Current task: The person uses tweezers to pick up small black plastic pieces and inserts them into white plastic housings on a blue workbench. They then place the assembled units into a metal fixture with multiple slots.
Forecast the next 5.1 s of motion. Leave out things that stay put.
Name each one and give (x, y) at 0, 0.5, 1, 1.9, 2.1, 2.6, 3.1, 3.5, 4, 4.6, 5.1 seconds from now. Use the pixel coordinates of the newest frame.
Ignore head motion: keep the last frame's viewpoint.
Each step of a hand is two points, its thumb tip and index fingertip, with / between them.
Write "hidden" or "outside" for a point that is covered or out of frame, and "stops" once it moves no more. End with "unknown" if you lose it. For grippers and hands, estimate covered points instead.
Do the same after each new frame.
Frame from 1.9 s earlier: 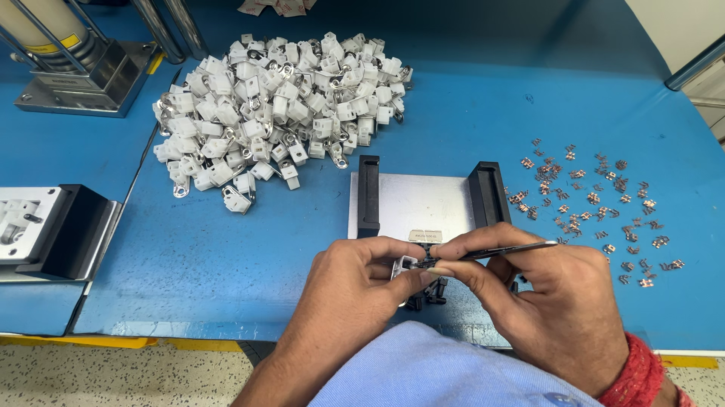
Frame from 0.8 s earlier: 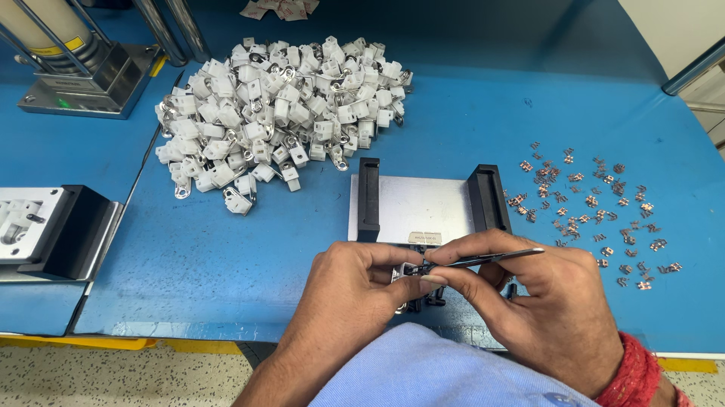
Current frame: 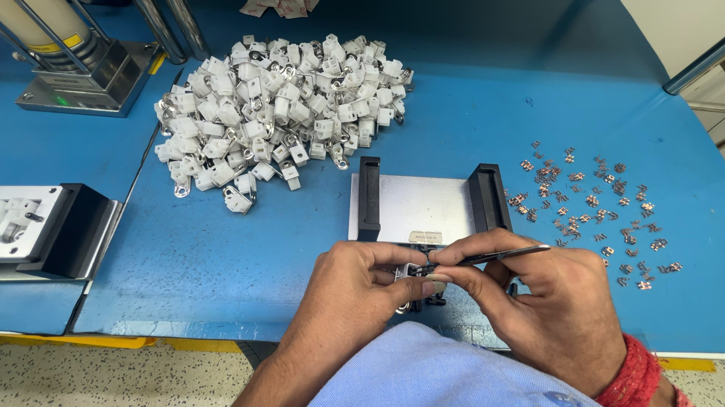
left hand: (434, 287)/(424, 265) (430, 290)/(423, 268) (434, 293)/(420, 275) (445, 297)/(433, 269) (435, 291)/(419, 273) (429, 283)/(424, 266) (433, 289)/(423, 265) (439, 291)/(427, 273) (436, 295)/(422, 275) (433, 289)/(429, 266) (439, 292)/(427, 265)
right hand: (452, 273)/(461, 279) (452, 275)/(465, 283) (452, 275)/(460, 278) (447, 274)/(467, 284) (449, 272)/(460, 278) (445, 276)/(448, 268) (445, 277)/(450, 268) (450, 270)/(469, 285) (453, 275)/(475, 292) (454, 273)/(471, 286) (450, 273)/(464, 283)

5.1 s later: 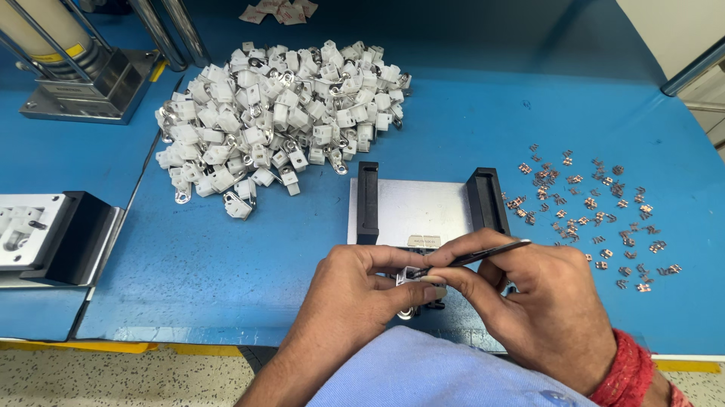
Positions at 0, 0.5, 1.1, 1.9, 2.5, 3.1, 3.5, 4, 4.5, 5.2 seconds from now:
black tweezers: (476, 257) (493, 263) (505, 268) (494, 256) (492, 259) (497, 266) (498, 264) (497, 265) (500, 259) (490, 253)
white plastic housing with metal tab: (409, 277) (413, 276) (424, 281) (410, 273) (412, 274) (414, 281) (415, 278) (419, 276) (415, 270) (411, 270)
small black plastic piece: (419, 272) (430, 273) (440, 278) (425, 270) (428, 270) (432, 278) (434, 275) (437, 273) (434, 266) (427, 265)
left hand: (435, 295)/(424, 268) (442, 287)/(427, 271) (454, 295)/(439, 270) (438, 286)/(426, 269) (435, 288)/(425, 269) (441, 300)/(430, 275) (446, 297)/(432, 267) (443, 299)/(431, 269) (431, 280)/(436, 262) (434, 279)/(427, 257)
right hand: (446, 276)/(460, 286) (457, 282)/(462, 273) (466, 286)/(468, 272) (457, 273)/(477, 287) (455, 277)/(460, 270) (462, 283)/(467, 279) (458, 278)/(470, 278) (459, 282)/(462, 265) (461, 272)/(477, 284) (457, 273)/(469, 276)

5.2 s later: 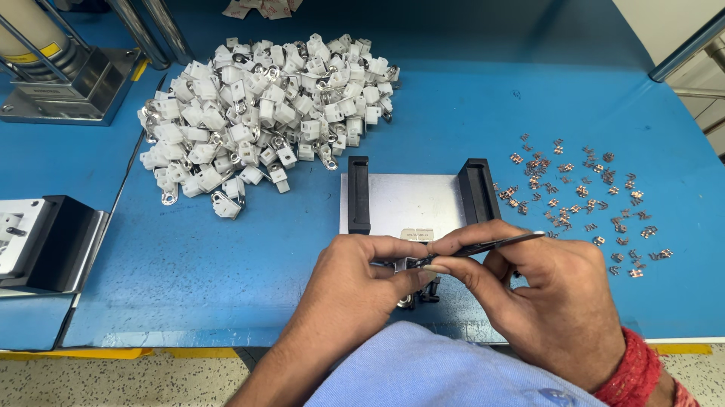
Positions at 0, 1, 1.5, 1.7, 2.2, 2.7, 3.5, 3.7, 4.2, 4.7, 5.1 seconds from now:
black tweezers: (484, 246) (472, 247) (462, 245) (467, 248) (479, 243) (484, 249) (599, 268) (599, 242) (586, 258) (516, 250) (495, 289)
white plastic housing with metal tab: (406, 267) (400, 262) (380, 275) (380, 276) (332, 232) (313, 247) (316, 258) stops
small black plastic piece: (421, 261) (415, 262) (400, 268) (402, 267) (361, 256) (328, 247) (333, 237) (330, 236) (384, 241) (464, 250) hidden
left hand: (429, 275)/(421, 253) (418, 273)/(420, 254) (406, 277)/(404, 266) (406, 276)/(399, 269) (351, 247)/(332, 221) (330, 256)/(315, 224) (336, 251)/(324, 238) (343, 252)/(321, 234) (337, 231)/(339, 210) (444, 236)/(457, 249) (443, 296)/(447, 304)
right hand: (452, 268)/(464, 271) (442, 268)/(462, 280) (433, 269)/(445, 271) (433, 271)/(442, 266) (433, 272)/(432, 253) (447, 275)/(450, 256) (571, 277)/(567, 276) (566, 254)/(575, 243) (555, 262)/(564, 259) (483, 271)/(478, 244) (464, 309)/(454, 281)

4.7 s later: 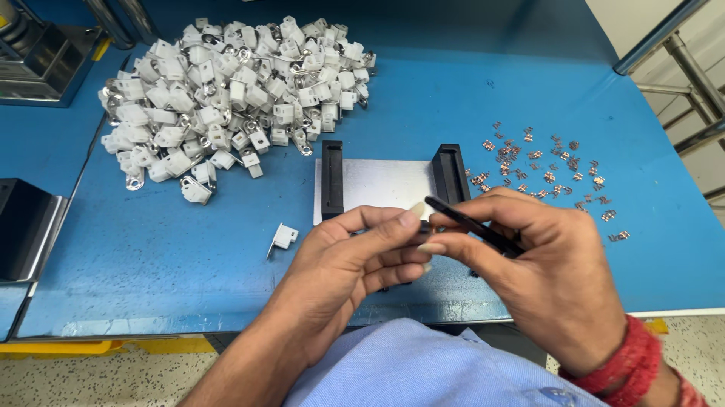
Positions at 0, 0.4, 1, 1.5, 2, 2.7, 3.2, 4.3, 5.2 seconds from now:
black tweezers: (473, 226) (453, 264) (438, 279) (450, 230) (508, 230) (487, 245) (483, 251) (476, 251) (485, 252)
white plastic housing with metal tab: (283, 237) (283, 237) (281, 238) (390, 250) (380, 236) (384, 248) (385, 257) (385, 262) (437, 259)
left hand: (404, 213)/(419, 227) (406, 273)/(410, 282) (304, 253)/(292, 224) (407, 271)/(416, 243) (401, 250)/(399, 231) (403, 267)/(405, 236) (406, 272)/(410, 237) (410, 275)/(419, 244) (286, 235)/(284, 182)
right hand: (442, 247)/(438, 222) (423, 284)/(415, 257) (395, 310)/(404, 290) (422, 263)/(430, 262) (487, 243)/(489, 224) (468, 259)/(466, 234) (470, 266)/(466, 241) (454, 272)/(455, 242) (425, 282)/(450, 245)

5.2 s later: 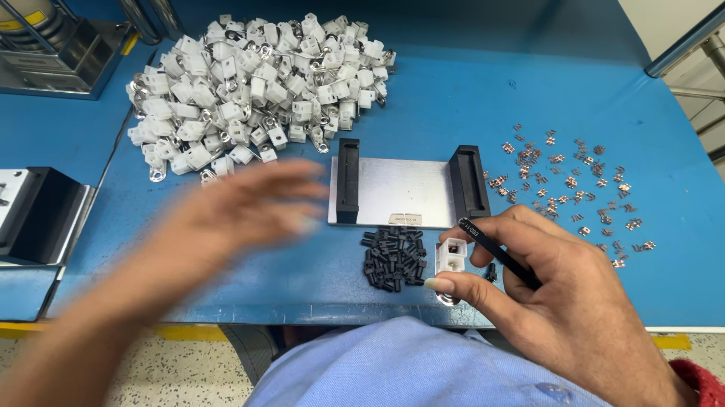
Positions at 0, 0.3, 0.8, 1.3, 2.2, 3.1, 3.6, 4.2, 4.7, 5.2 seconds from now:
black tweezers: (501, 254) (490, 256) (504, 260) (490, 252) (481, 248) (514, 273) (505, 262) (511, 269) (505, 266) (505, 271)
white plastic housing with metal tab: (451, 260) (441, 262) (456, 258) (440, 249) (438, 243) (473, 268) (465, 259) (470, 262) (464, 260) (465, 266)
slotted metal fixture plate: hidden hidden hidden hidden hidden (373, 123) (405, 131) (413, 147) (365, 142) (385, 164)
left hand: (300, 231)/(300, 179) (142, 190)/(113, 147) (144, 160)/(122, 127) (159, 166)/(137, 141) (154, 100)/(130, 90) (407, 54)/(383, 76) (455, 87)/(426, 106) (454, 115)/(427, 131) (407, 106)/(375, 122) (463, 172)/(437, 174)
right hand: (438, 283)/(464, 246) (433, 289)/(450, 247) (437, 290)/(456, 246) (440, 290)/(446, 248) (428, 278)/(436, 231) (455, 302)/(466, 264) (446, 291)/(458, 249) (450, 295)/(462, 257) (446, 291)/(459, 251) (447, 297)/(464, 262)

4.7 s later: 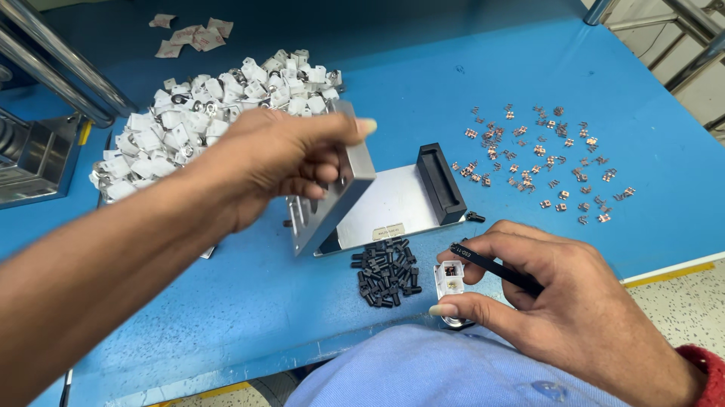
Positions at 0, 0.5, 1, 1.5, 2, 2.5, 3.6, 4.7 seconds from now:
black tweezers: (496, 269) (498, 272) (502, 277) (499, 275) (449, 158) (552, 248) (479, 207) (523, 283)
white plastic housing with metal tab: (450, 279) (454, 283) (460, 287) (457, 285) (421, 168) stops
slotted metal fixture plate: (331, 181) (360, 190) (385, 181) (381, 189) stops
white plastic housing with metal tab: (207, 251) (207, 251) (207, 251) (207, 251) (189, 244) (201, 245) (405, 232) (397, 219)
left hand: (361, 138)/(335, 160) (436, 181)/(412, 188) (464, 165)/(436, 164) (352, 206)/(354, 202) (210, 249)/(185, 239) (230, 250)/(216, 226) (420, 254)/(429, 201) (411, 241)/(427, 208)
right hand: (444, 309)/(450, 262) (447, 313)/(458, 271) (455, 318)/(460, 271) (458, 317)/(465, 277) (424, 183)/(435, 155) (515, 258)/(521, 242) (436, 240)/(445, 223) (461, 269)/(447, 235)

